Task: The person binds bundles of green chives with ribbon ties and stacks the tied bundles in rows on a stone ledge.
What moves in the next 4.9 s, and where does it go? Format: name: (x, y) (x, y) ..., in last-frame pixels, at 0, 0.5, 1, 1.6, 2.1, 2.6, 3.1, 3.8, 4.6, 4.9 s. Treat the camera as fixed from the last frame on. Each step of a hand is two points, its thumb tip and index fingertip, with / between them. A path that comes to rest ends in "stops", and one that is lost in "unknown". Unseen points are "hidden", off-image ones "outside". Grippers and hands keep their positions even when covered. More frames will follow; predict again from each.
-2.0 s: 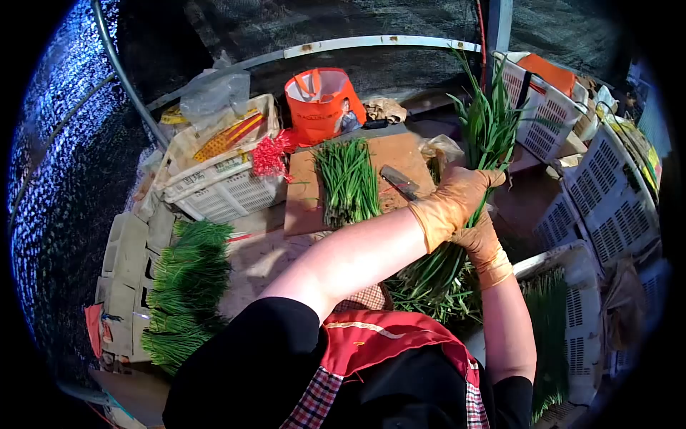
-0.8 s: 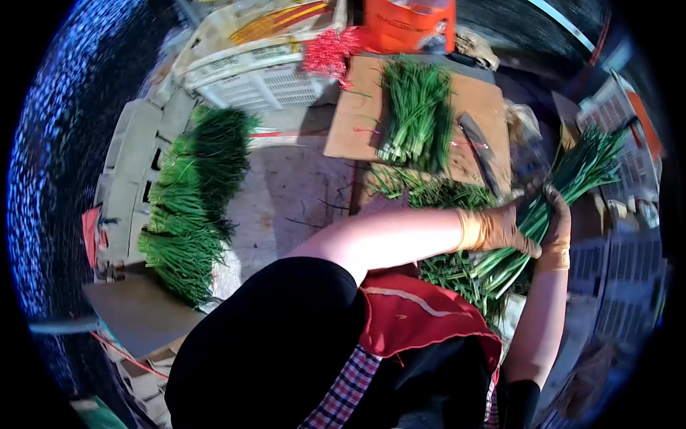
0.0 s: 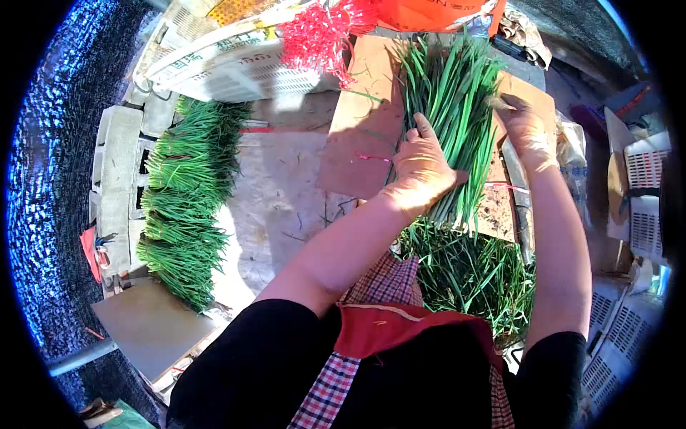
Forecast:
bunch of green chives: (452, 129) (454, 123) (448, 123) (443, 123) (430, 114) (424, 127) (422, 138) (426, 129) stops
red ribbon tie: (375, 158) (375, 158) (375, 158) (375, 158) (374, 159) (387, 141) (416, 144) (410, 134) (414, 145) (416, 143)
left hand: (462, 177)/(410, 115) (467, 179)/(416, 116) (467, 181)/(436, 118) (465, 177)/(432, 118) (426, 137)/(406, 109) (366, 153)/(368, 146) (396, 146)/(396, 150) (398, 145)/(400, 146) (400, 154)/(403, 152) (413, 174)/(404, 155)
right hand: (486, 105)/(499, 99) (493, 197)/(499, 190) (485, 186)/(480, 178) (483, 179)/(478, 174) (431, 160)/(424, 157) (431, 154)/(417, 136) (417, 157)/(407, 141) (416, 154)/(410, 139) (409, 155)/(408, 139) (411, 142)/(410, 135)

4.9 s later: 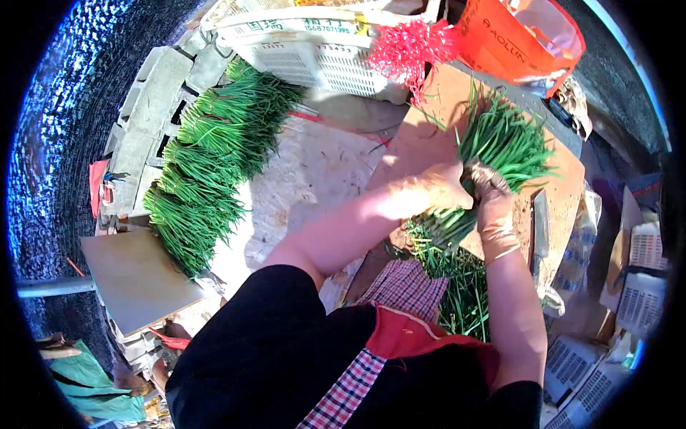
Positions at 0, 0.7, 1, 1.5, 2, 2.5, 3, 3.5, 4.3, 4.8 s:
bunch of green chives: (488, 166) (489, 173) (484, 168) (484, 173) (485, 172) (483, 170) (482, 163) (480, 157) stops
red ribbon tie: (468, 175) (471, 207) (466, 195) (447, 177) (450, 177) stops
left hand: (467, 202)/(459, 183) (462, 219)/(444, 162) (460, 207)/(439, 174) (458, 207)/(434, 164) (459, 207)/(431, 161) (459, 209)/(428, 161) (455, 206)/(434, 173) (453, 200)/(435, 152) (461, 208)/(435, 153) (454, 190)/(439, 150)
right hand: (472, 174)/(472, 167) (492, 230)/(492, 231) (495, 264)/(496, 260) (518, 268)/(525, 260) (502, 246)/(502, 243) (492, 233)/(482, 226) (475, 215)/(473, 210) (461, 187)/(463, 181) (472, 180)/(470, 179) (460, 183)/(453, 178)

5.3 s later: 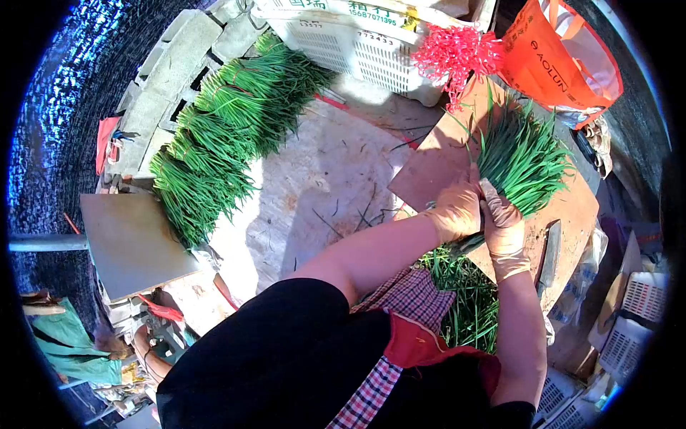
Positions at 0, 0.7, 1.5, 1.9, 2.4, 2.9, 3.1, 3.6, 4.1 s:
bunch of green chives: (509, 174) (510, 177) (510, 180) (511, 177) (511, 175) (511, 174) (511, 172) (512, 175) (518, 188)
red ribbon tie: (480, 197) (481, 198) (482, 204) (482, 194) (484, 196) (486, 192) (487, 188) (495, 203) (495, 219)
left hand: (477, 205)/(469, 163) (476, 217)/(467, 165) (469, 206)/(469, 161) (473, 203)/(469, 160) (473, 206)/(469, 162) (481, 215)/(472, 162) (482, 222)/(474, 163) (484, 242)/(475, 166) (480, 241)/(476, 171)
right hand: (486, 202)/(481, 182) (502, 209)/(500, 204) (486, 217)/(484, 222) (486, 207)/(486, 212) (487, 209)/(487, 216) (488, 198)/(495, 195) (484, 196)/(490, 181) (500, 187)/(499, 185) (529, 244)/(525, 246)

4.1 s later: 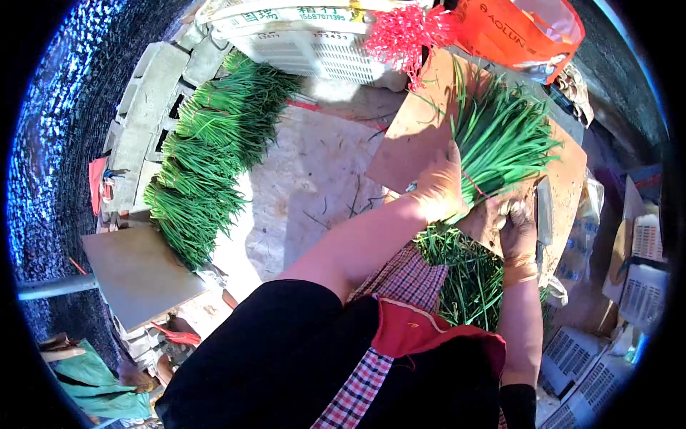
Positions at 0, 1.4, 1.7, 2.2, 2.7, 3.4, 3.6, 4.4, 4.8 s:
bunch of green chives: (491, 150) (493, 154) (572, 123) (574, 133) (475, 196) (476, 206) (474, 204) (470, 191) (470, 188)
red ribbon tie: (474, 184) (476, 181) (488, 186) (509, 196) (530, 207) (522, 218) (522, 211) (503, 245) (504, 242)
left hand: (463, 210)/(445, 142) (493, 140)/(496, 165) (554, 172)/(546, 126) (530, 159)/(534, 139) (387, 176)/(371, 139) (494, 209)/(510, 168) (500, 200)/(520, 168) (511, 208)/(533, 187) (493, 232)/(522, 182)
right hand: (514, 204)/(510, 206) (494, 168)/(488, 160) (507, 185)/(548, 161) (520, 187)/(548, 150) (495, 247)/(497, 219) (538, 238)/(544, 219) (500, 250)/(499, 237) (489, 274)/(485, 271) (496, 264)/(488, 258)

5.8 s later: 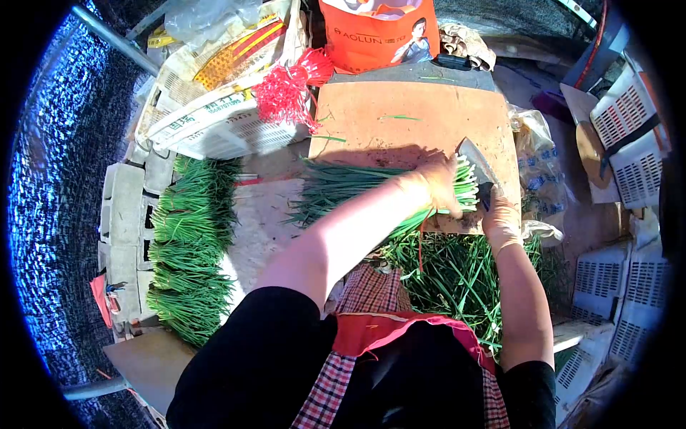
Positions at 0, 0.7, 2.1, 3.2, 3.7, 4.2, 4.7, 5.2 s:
bunch of green chives: (386, 191) (382, 194) (385, 188) (390, 181) (371, 151) (415, 268) (417, 383) (444, 353)
red ribbon tie: (421, 236) hidden hidden hidden (275, 75) (250, 158) (218, 352) (256, 308)
large kitchen knife: (482, 177) (489, 201) (477, 196) (518, 165) hidden hidden hidden hidden
left hand: (452, 212)/(450, 155) (448, 182)/(445, 159) (446, 180)/(447, 159) (441, 207)/(438, 146) (234, 93)/(277, 62) (188, 196)/(261, 121) (153, 367)/(233, 300) (190, 335)/(286, 264)
right hand: (481, 205)/(493, 191) (498, 238)/(507, 224) (480, 222)/(485, 216) (510, 173)/(509, 174) (500, 213)/(512, 203) (497, 394)/(502, 387) (466, 420)/(480, 402) outside

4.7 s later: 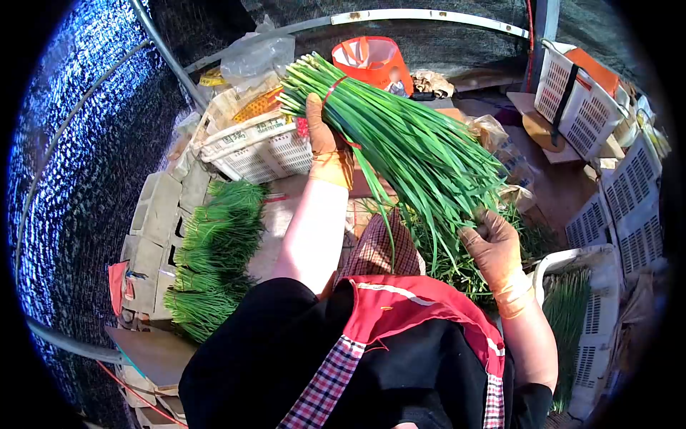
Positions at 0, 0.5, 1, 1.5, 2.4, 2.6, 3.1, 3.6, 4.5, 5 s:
bunch of green chives: (397, 145) (410, 149) (409, 153) (406, 156) (401, 167) (401, 164) (409, 169) (424, 153) (448, 126) (465, 156)
red ribbon tie: (333, 88) (339, 94) (338, 96) (334, 97) (352, 98) (357, 98) (392, 116) (417, 127) (458, 147) (440, 116)
left hand: (308, 92)/(340, 80) (315, 101)/(347, 89) (313, 106)/(345, 88) (309, 110)/(337, 89) (319, 110)/(363, 80) (320, 113)/(364, 82) (338, 121)/(385, 88) unknown
right hand: (463, 230)/(467, 217) (497, 237)/(493, 242) (489, 225)/(496, 219) (512, 229)/(512, 229) (509, 220)/(511, 199) (514, 211)/(511, 199) (501, 267)/(495, 254) (500, 214)/(467, 219) (470, 200)/(513, 122) (491, 178)/(483, 133)

